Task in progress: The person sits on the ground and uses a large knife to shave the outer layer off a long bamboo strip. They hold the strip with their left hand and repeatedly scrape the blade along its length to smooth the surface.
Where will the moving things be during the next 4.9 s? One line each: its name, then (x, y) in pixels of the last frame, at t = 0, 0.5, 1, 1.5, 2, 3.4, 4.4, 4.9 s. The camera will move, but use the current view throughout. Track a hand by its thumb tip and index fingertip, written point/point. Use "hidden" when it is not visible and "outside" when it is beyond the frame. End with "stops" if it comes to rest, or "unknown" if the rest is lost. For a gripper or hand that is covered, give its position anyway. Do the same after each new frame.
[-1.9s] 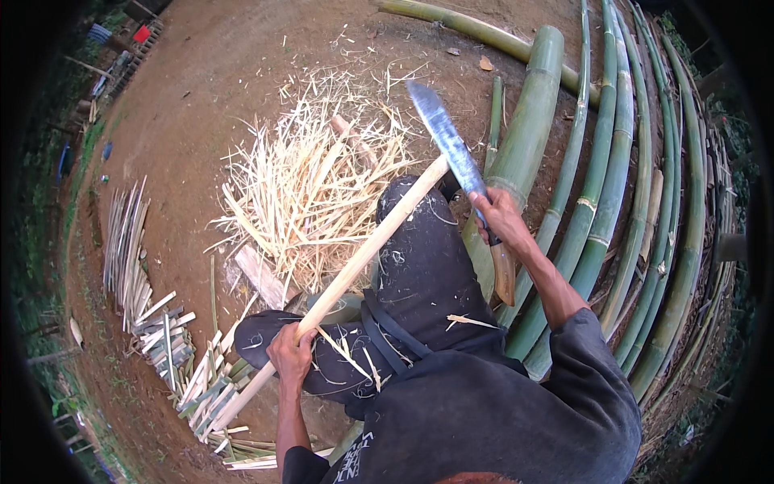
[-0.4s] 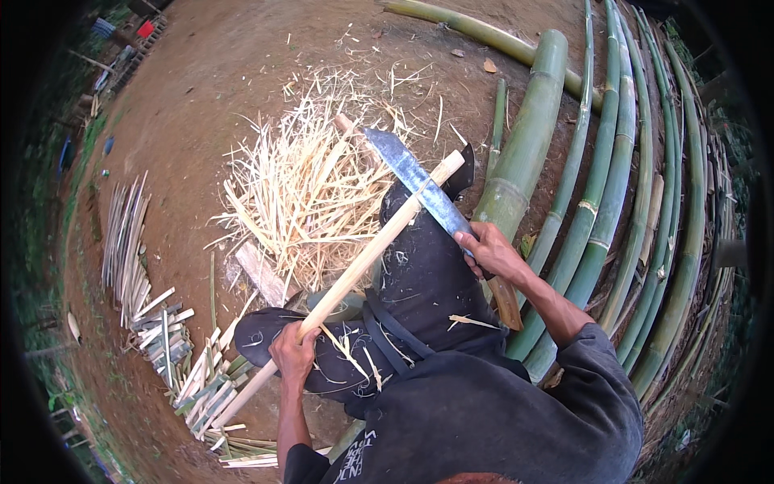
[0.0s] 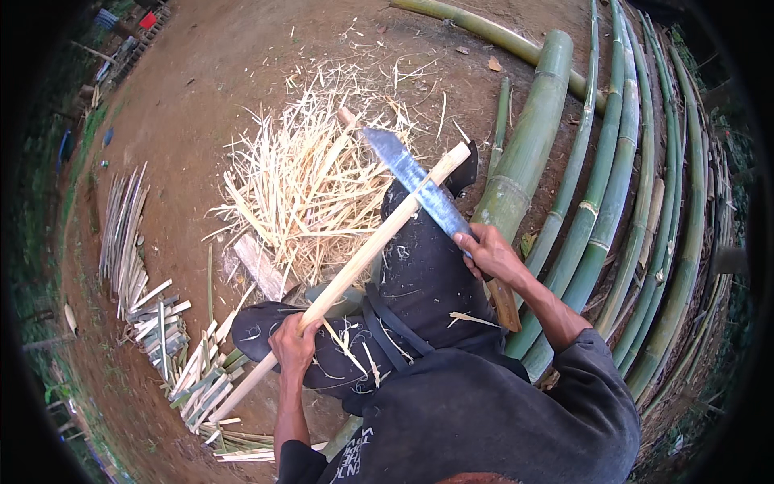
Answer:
long pale bamboo strip: (341, 282) (339, 283) (340, 280) (350, 264) (345, 274) (357, 260) (334, 287) (335, 286)
large knife with wooden handle: (445, 214) (460, 203) (422, 247) (406, 265) (440, 220) (449, 197) (498, 181) (493, 184)
left hand: (317, 323)/(303, 318) (318, 322)/(303, 316) (327, 312)/(311, 304) (354, 278)/(337, 269) (311, 333)/(297, 319) (329, 315)/(316, 320) (310, 311)/(299, 325) (312, 312)/(302, 326)
right hand: (458, 230)/(463, 244) (459, 230)/(463, 243) (428, 272)/(437, 284) (425, 278)/(436, 288) (454, 243)/(462, 256) (457, 221)/(463, 234) (503, 201)/(509, 217) (493, 209)/(497, 225)

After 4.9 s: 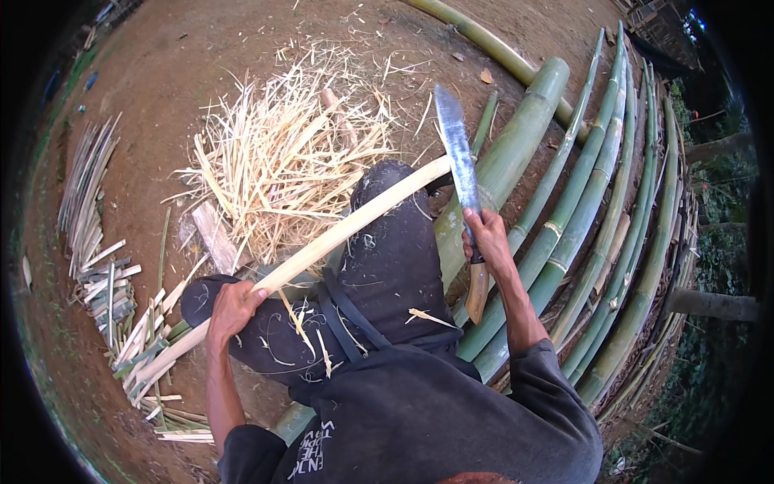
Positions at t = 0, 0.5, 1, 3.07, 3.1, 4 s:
long pale bamboo strip: (291, 267) (288, 275) (285, 278) (297, 266) (297, 266) (308, 256)
large knife with wooden handle: (467, 190) (460, 192) (455, 198) (442, 202) (430, 210) (442, 196)
left hand: (266, 291)/(253, 305) (266, 292)/(255, 306) (269, 293)/(255, 307) (272, 281)/(263, 303) (272, 281)/(263, 303) (302, 258)/(288, 279)
right hand: (463, 213)/(464, 229) (455, 219)/(457, 234) (451, 221)/(454, 235) (444, 224)/(446, 237) (438, 231)/(441, 243) (441, 222)/(446, 236)

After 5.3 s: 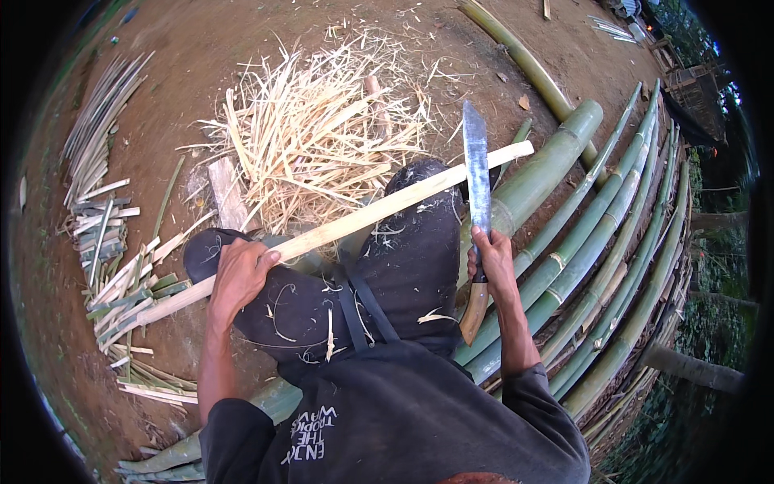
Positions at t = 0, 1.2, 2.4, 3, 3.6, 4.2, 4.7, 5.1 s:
long pale bamboo strip: (319, 237) (348, 226) (350, 229) (350, 227) (353, 229) (352, 226) (350, 224) (319, 245)
large knife with wooden handle: (480, 209) (424, 229) (400, 239) (459, 217) (438, 220) (404, 236) (391, 240) (512, 210)
left hand: (280, 249)/(268, 253) (312, 242)/(300, 253) (313, 244)/(303, 255) (318, 245)/(304, 255) (320, 252)/(309, 249) (318, 252)/(306, 250) (278, 265)/(273, 266) (281, 250)/(274, 246)
right hand: (470, 230)/(470, 243) (428, 255)/(432, 268) (411, 273)/(416, 285) (448, 245)/(447, 257) (440, 246)/(442, 258) (409, 266)/(415, 280) (402, 269)/(409, 282) (503, 228)/(498, 241)

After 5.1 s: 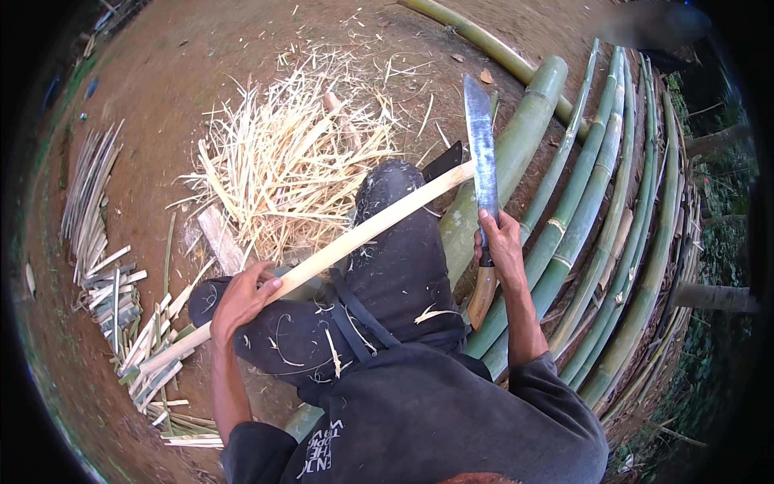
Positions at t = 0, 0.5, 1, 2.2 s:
long pale bamboo strip: (307, 269) (294, 266) (284, 274) (295, 268)
large knife with wooden handle: (486, 189) (464, 196) (449, 197) (466, 186)
left hand: (273, 282)/(267, 279) (264, 288)/(252, 309) (265, 288)/(255, 310) (270, 293)/(255, 302)
right hand: (481, 210)/(480, 223) (467, 217)/(469, 232) (451, 217)/(452, 231) (461, 208)/(460, 221)

